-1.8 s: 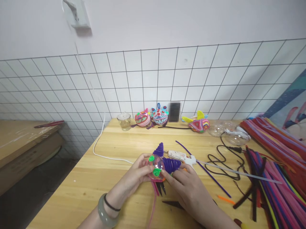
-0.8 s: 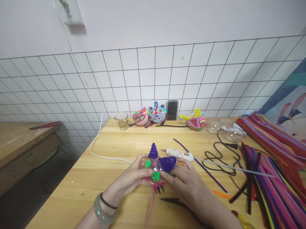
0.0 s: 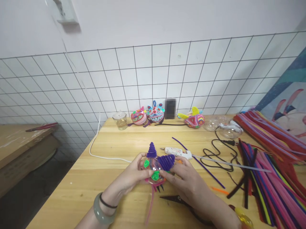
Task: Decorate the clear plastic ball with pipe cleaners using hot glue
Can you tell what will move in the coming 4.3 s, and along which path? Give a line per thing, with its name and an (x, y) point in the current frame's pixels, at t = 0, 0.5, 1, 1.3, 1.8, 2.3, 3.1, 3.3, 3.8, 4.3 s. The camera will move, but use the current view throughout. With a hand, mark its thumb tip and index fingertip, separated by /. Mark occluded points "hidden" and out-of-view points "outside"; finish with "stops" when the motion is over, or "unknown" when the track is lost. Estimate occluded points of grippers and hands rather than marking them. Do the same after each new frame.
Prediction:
clear ball with purple ears and green eyes: (153, 171) (149, 164) (141, 155) (140, 154) (140, 154) (143, 156) (144, 160) (146, 161) (147, 163) (147, 164)
large black scissors: (179, 200) (179, 200) (184, 201) (185, 201) (191, 217) (191, 198) (174, 178) (173, 177) (169, 173) (169, 175)
green pipe cleaner: hidden (165, 158) (155, 147) (154, 146) (151, 145) (154, 147) (152, 153) (156, 154) (157, 155) (159, 159)
left hand: (157, 171)/(153, 159) (151, 164)/(148, 150) (143, 155)/(140, 145) (142, 153)/(139, 145) (141, 152)/(137, 145) (143, 155)/(140, 146) (148, 159)/(143, 147) (150, 160)/(145, 151) (151, 163)/(147, 152) (151, 163)/(147, 155)
right hand: (172, 176)/(159, 173) (181, 167)/(176, 153) (197, 202)/(191, 209) (202, 206)/(186, 202) (204, 228)/(187, 203) (194, 228)/(176, 187) (173, 180)/(169, 168) (170, 178)/(168, 165) (167, 173)/(163, 161) (169, 170)/(165, 165)

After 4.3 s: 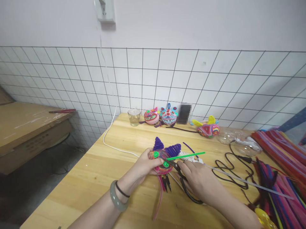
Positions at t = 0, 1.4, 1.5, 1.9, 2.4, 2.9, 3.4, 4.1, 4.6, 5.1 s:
clear ball with purple ears and green eyes: (161, 161) (159, 154) (162, 157) stops
large black scissors: (182, 176) (183, 208) stops
green pipe cleaner: (186, 156) (176, 179) stops
left hand: (166, 161)/(162, 153) (161, 152)/(157, 146) (163, 155)/(159, 149) (166, 157)/(161, 150) (166, 156)/(161, 150) (163, 154)/(161, 151) (164, 156)/(160, 151) (166, 156)/(160, 151) (166, 155)/(161, 152) (149, 142)/(164, 150)
right hand: (182, 172)/(177, 166) (190, 203)/(186, 205) (182, 185)/(176, 179) (167, 164)/(164, 159) (168, 162)/(167, 160) (169, 163)/(166, 159) (168, 163)/(164, 161) stops

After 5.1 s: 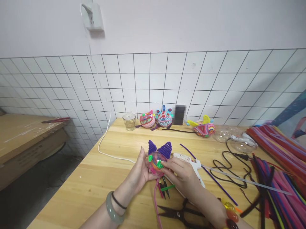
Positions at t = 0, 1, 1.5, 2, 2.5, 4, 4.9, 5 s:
clear ball with purple ears and green eyes: (156, 163) (159, 162) (159, 162) (160, 162) (160, 162) (160, 157) (165, 156) (165, 155)
left hand: (144, 148)/(159, 155) (141, 148)/(156, 154) (141, 147)/(157, 153) (141, 147)/(156, 154) (140, 147)/(157, 153) (137, 146)/(153, 150) (140, 148)/(155, 149) (140, 148)/(156, 149)
right hand: (163, 168)/(161, 168) (167, 167)/(163, 164) (167, 166)/(165, 165) (168, 166)/(164, 163) (168, 165)/(164, 163) (170, 158)/(167, 153) (162, 162)/(175, 139) (162, 162)/(175, 138)

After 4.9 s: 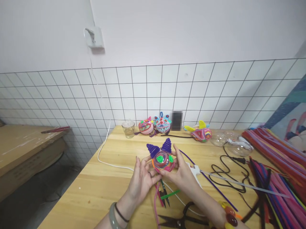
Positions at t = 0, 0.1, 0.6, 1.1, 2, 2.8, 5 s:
clear ball with purple ears and green eyes: (164, 162) (164, 162) (159, 155) (154, 151) (154, 151) (152, 146) (111, 145)
white hot glue gun: (194, 171) (194, 171) (194, 171) (194, 171) (192, 171) (194, 165) (194, 165)
left hand: (139, 155)/(154, 156) (139, 155)/(155, 156) (140, 154)/(140, 157) (138, 153)/(137, 160) (139, 153)/(139, 159) (140, 153)/(140, 162) (102, 145)/(122, 140)
right hand: (161, 169)/(173, 145) (161, 169)/(172, 144) (157, 162)/(160, 142) (232, 150)/(224, 131) (193, 182)/(199, 189) (151, 151)/(158, 134) (124, 177)/(126, 179)

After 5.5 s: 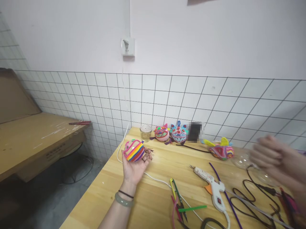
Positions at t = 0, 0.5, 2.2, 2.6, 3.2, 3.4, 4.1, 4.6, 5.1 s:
clear ball with purple ears and green eyes: (135, 151) (145, 152) (158, 161) (162, 162) (170, 172) (173, 176) (174, 176) (160, 160) (154, 158)
left hand: (125, 149)/(141, 145) (135, 149)/(145, 148) (149, 157)/(152, 153) (155, 162)/(157, 156) (167, 178)/(165, 163) (170, 184)/(168, 166) (173, 187)/(170, 167) (153, 158)/(154, 155) (151, 156)/(151, 153)
right hand: (259, 135)/(278, 153) (204, 149)/(204, 144) unknown

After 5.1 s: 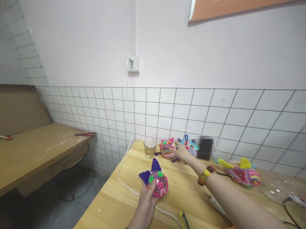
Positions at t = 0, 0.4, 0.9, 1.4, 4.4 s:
clear ball with purple ears and green eyes: (158, 184) (161, 187) (162, 187) (162, 187) (167, 192)
left hand: (155, 180)/(155, 174) (159, 183)/(157, 177) (159, 184)/(157, 175) (160, 184)/(158, 177) (173, 200)/(167, 181)

